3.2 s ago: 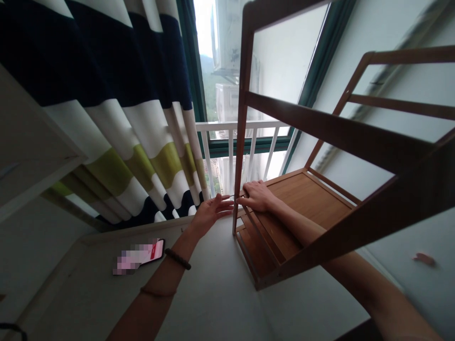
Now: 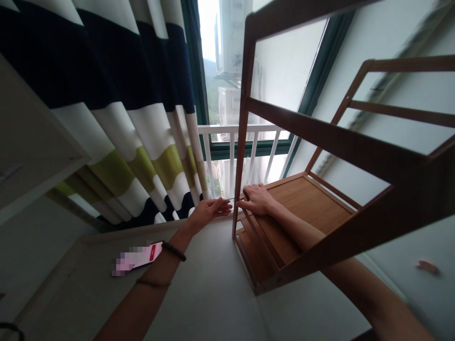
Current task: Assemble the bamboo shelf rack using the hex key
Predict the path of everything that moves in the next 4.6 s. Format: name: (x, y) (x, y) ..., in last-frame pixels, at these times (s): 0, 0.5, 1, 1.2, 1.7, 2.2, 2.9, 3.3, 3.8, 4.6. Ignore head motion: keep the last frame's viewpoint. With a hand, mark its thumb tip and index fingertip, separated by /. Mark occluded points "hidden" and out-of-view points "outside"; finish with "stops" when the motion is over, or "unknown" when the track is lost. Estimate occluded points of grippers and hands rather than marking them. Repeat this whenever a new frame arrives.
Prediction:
left hand: (224, 199)/(230, 203) (225, 201)/(227, 210) (226, 205)/(229, 200) (230, 203)/(233, 196) (225, 200)/(235, 200) (228, 204)/(232, 201) (230, 196)/(227, 208) (232, 201)/(231, 208) stops

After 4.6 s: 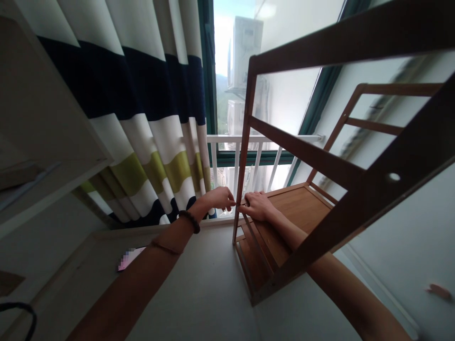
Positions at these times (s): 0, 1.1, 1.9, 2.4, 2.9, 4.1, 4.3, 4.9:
left hand: (236, 207)/(234, 210) (235, 207)/(232, 212) (236, 207)/(234, 210) (235, 206)/(232, 202) (236, 207)/(234, 211) (233, 201)/(228, 202) (234, 199)/(231, 208) (227, 196)/(232, 206)

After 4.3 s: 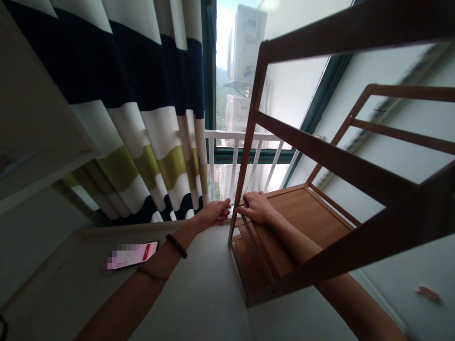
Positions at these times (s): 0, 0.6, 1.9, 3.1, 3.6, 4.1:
left hand: (233, 199)/(229, 209) (225, 196)/(230, 207) (236, 200)/(229, 209) (222, 204)/(213, 221) (229, 204)/(219, 214) unknown

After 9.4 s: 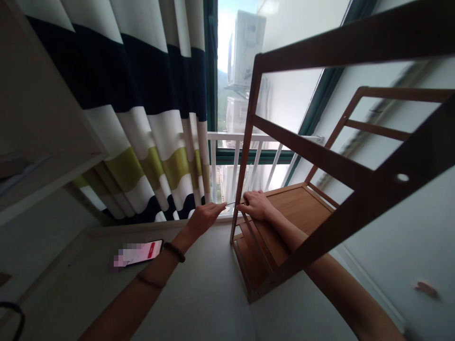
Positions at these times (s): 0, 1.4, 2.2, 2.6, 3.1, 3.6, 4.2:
small metal hex key: (230, 204) (240, 269) (235, 268) (230, 265) (236, 262) (238, 263) (242, 266)
bamboo shelf rack: (302, 204) (301, 210) (296, 206) (295, 212) stops
left hand: (224, 211)/(229, 205) (232, 273)/(233, 262) (227, 271)/(226, 261) (222, 268)/(222, 256) (228, 269)/(228, 257) (230, 269)/(232, 257) (235, 274)/(237, 262)
right hand: (236, 205)/(246, 205) (280, 290)/(299, 262) (256, 277)/(271, 253) (260, 283)/(277, 273) (279, 256)/(247, 258) (265, 244)/(248, 271) (263, 244)/(248, 267)

